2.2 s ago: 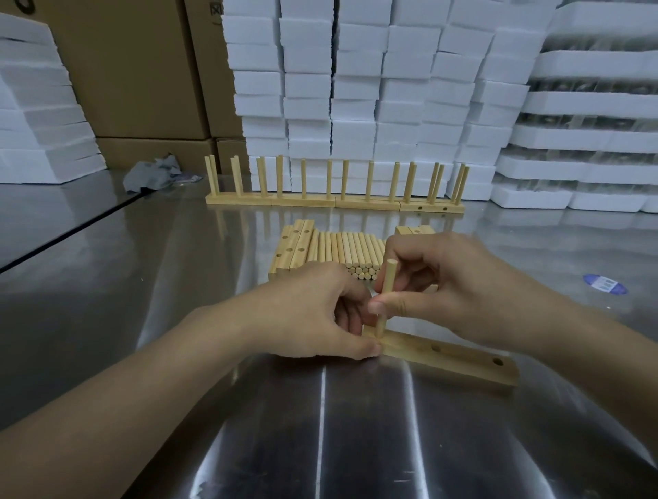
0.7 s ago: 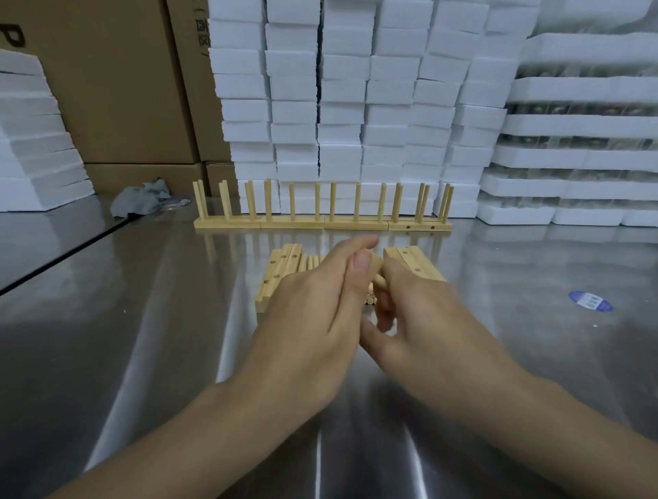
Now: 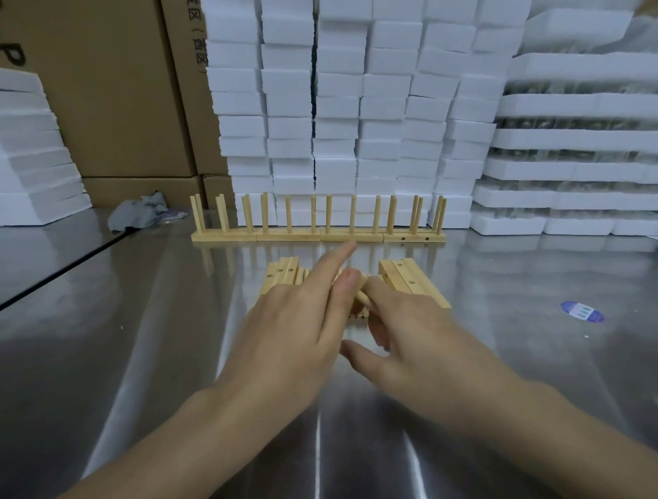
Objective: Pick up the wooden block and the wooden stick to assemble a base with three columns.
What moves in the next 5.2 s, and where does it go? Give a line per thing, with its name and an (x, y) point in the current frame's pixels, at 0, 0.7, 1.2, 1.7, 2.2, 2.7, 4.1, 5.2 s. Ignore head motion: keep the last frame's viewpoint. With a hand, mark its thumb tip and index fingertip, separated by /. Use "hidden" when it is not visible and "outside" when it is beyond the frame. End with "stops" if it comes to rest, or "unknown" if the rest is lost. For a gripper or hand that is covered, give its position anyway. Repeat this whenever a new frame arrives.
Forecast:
wooden block with holes: (340, 353) (306, 448) (308, 466) (351, 298) (290, 296) (280, 298) (302, 282) (316, 266)
round wooden stick: (364, 299) hidden hidden (394, 289) (328, 235) (278, 220) (352, 222) (380, 239)
round wooden stick: hidden hidden hidden hidden hidden (378, 248) (348, 278) (359, 297)
left hand: (351, 274)/(363, 237) (369, 277)/(384, 259) (362, 251)/(416, 229) (368, 295)/(367, 311) (299, 255)/(311, 280) (299, 267)/(296, 269) (293, 248)/(332, 267) (338, 255)/(335, 279)
right hand: (337, 348)/(362, 331) (348, 336)/(372, 358) (354, 376)/(371, 391) (376, 312)/(403, 314) (384, 315)/(380, 292) (407, 257)/(401, 251) (374, 282)/(375, 269) (362, 278)/(400, 330)

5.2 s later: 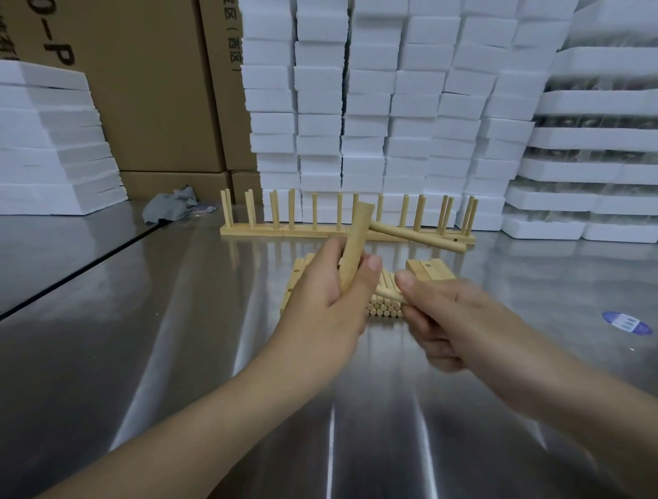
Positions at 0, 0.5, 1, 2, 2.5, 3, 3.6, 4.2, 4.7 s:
wooden block with holes: (350, 262) (345, 261) (340, 245) (304, 248) (304, 250) (300, 250) (313, 282) (317, 287) (320, 295)
round wooden stick: (417, 237) (411, 227) (416, 213) (356, 208) (352, 212) (347, 211) (308, 201) (327, 204) (336, 218)
round wooden stick: (393, 295) (396, 287) (399, 275) (364, 262) (362, 264) (357, 263) (321, 238) (335, 245) (345, 259)
round wooden stick: hidden hidden hidden hidden hidden hidden (405, 258) (414, 267) (413, 276)
left hand: (373, 252)/(369, 276) (371, 249)/(366, 270) (365, 239)/(361, 247) (325, 243)/(328, 255) (324, 249)/(326, 259) (321, 248)/(325, 259) (311, 243)/(340, 254) (320, 246)/(348, 259) (326, 256)/(353, 270)
right hand: (397, 276)/(436, 330) (400, 273)/(452, 310) (423, 241)/(431, 302) (422, 316)/(413, 303) (428, 312)/(427, 305) (436, 315)/(433, 304) (450, 254)/(444, 247) (414, 278)/(420, 266) (420, 263)/(411, 270)

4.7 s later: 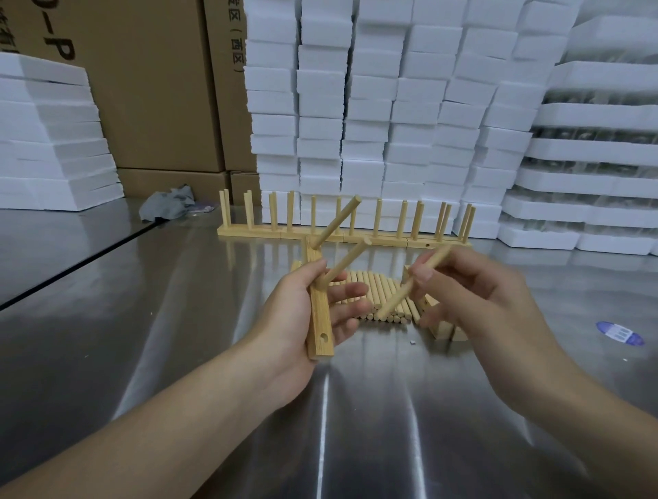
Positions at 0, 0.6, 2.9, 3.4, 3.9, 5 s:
wooden block with holes: (319, 298) (333, 301) (319, 296) (352, 257) (385, 216) (320, 231)
round wooden stick: (336, 221) (385, 225) (343, 232) (388, 213) (457, 184) (288, 218)
round wooden stick: (344, 262) (387, 282) (360, 276) (394, 266) (440, 251) (314, 217)
round wooden stick: (413, 282) (363, 349) (357, 340) (376, 329) (394, 318) (337, 218)
left hand: (326, 259)/(353, 275) (352, 257)/(362, 271) (312, 240)/(343, 267) unknown
right hand: (421, 269)/(411, 276) (361, 353)/(348, 349) (376, 361)/(378, 350) unknown

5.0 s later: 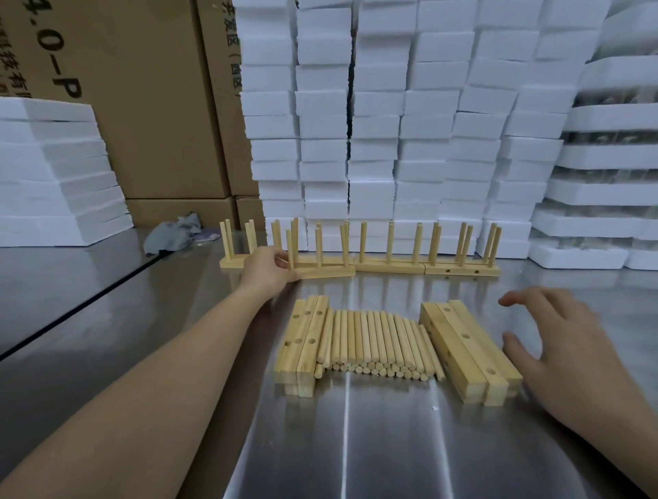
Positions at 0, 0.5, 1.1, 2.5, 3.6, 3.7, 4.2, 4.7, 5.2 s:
wooden block with holes: (321, 272) (321, 275) (311, 307) stops
wooden block with holes: (314, 334) (314, 334) (312, 322) (316, 294) (316, 325) (316, 328) (342, 336) (339, 312) (355, 297)
round wooden stick: hidden hidden hidden hidden (407, 311) (409, 313) (419, 303) (420, 310) (435, 303)
left hand: (301, 275)/(291, 261) (289, 255)/(283, 245) (320, 305)/(291, 335) (284, 272)/(303, 282) (359, 320)/(354, 307) (359, 323)/(356, 312) (344, 294)/(379, 331) (338, 292)/(361, 261) (357, 296)/(365, 247)
right hand: (508, 339)/(503, 304) (507, 339)/(501, 313) (514, 339)/(510, 320) (412, 379)/(407, 338) (440, 333)/(449, 314) (439, 332)/(445, 316) (452, 332)/(454, 318) (453, 340)/(449, 313) (479, 300)/(465, 358)

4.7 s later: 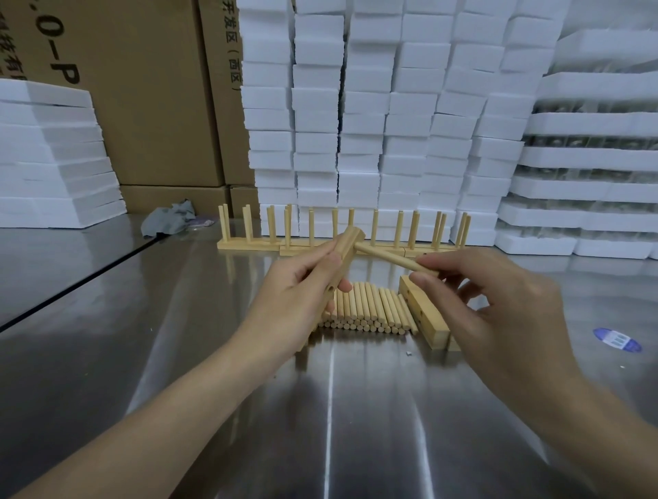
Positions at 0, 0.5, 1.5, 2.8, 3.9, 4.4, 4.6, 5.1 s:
wooden block with holes: (331, 278) (348, 262) (372, 273) (374, 273) (294, 249) (288, 256) (291, 259) (290, 285)
round wooden stick: (397, 259) (408, 255) (402, 273) (408, 277) (343, 225) (331, 223) (332, 226) (319, 223)
left hand: (333, 251)/(351, 228) (349, 249)/(356, 213) (370, 269)/(387, 235) (372, 266)/(390, 229) (294, 234)/(294, 194) (284, 235)/(282, 202) (286, 239)/(286, 206) (317, 268)/(316, 257)
right hand: (420, 279)/(418, 262) (440, 250)/(429, 295) (411, 274)/(423, 320) (425, 268)/(420, 315) (392, 331)/(382, 301) (389, 328)/(386, 325) (382, 328)/(382, 319) (430, 282)/(419, 270)

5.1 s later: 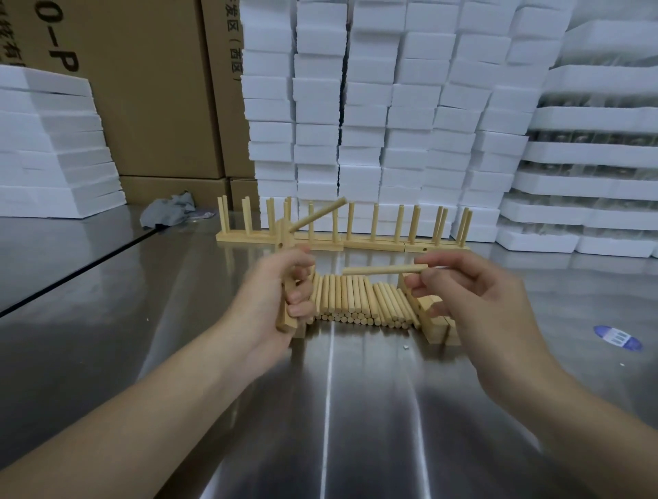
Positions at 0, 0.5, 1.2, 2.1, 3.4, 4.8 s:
wooden block with holes: (287, 276) (312, 274) (328, 292) (351, 290) (340, 269) (281, 284)
round wooden stick: (318, 214) (369, 234) (385, 244) (409, 268) (402, 237) (296, 220)
round wooden stick: (386, 270) (391, 284) (374, 293) (378, 303) (405, 290) (312, 251)
left hand: (315, 259)/(314, 248) (354, 276)/(346, 264) (329, 253)/(358, 280) (374, 272)/(379, 307) (369, 265)/(358, 285) (272, 243)/(295, 262)
right hand: (429, 275)/(418, 262) (397, 288)/(391, 281) (385, 299)/(380, 283) (388, 292)/(413, 341) (390, 279)/(420, 330) (399, 311)/(395, 299)

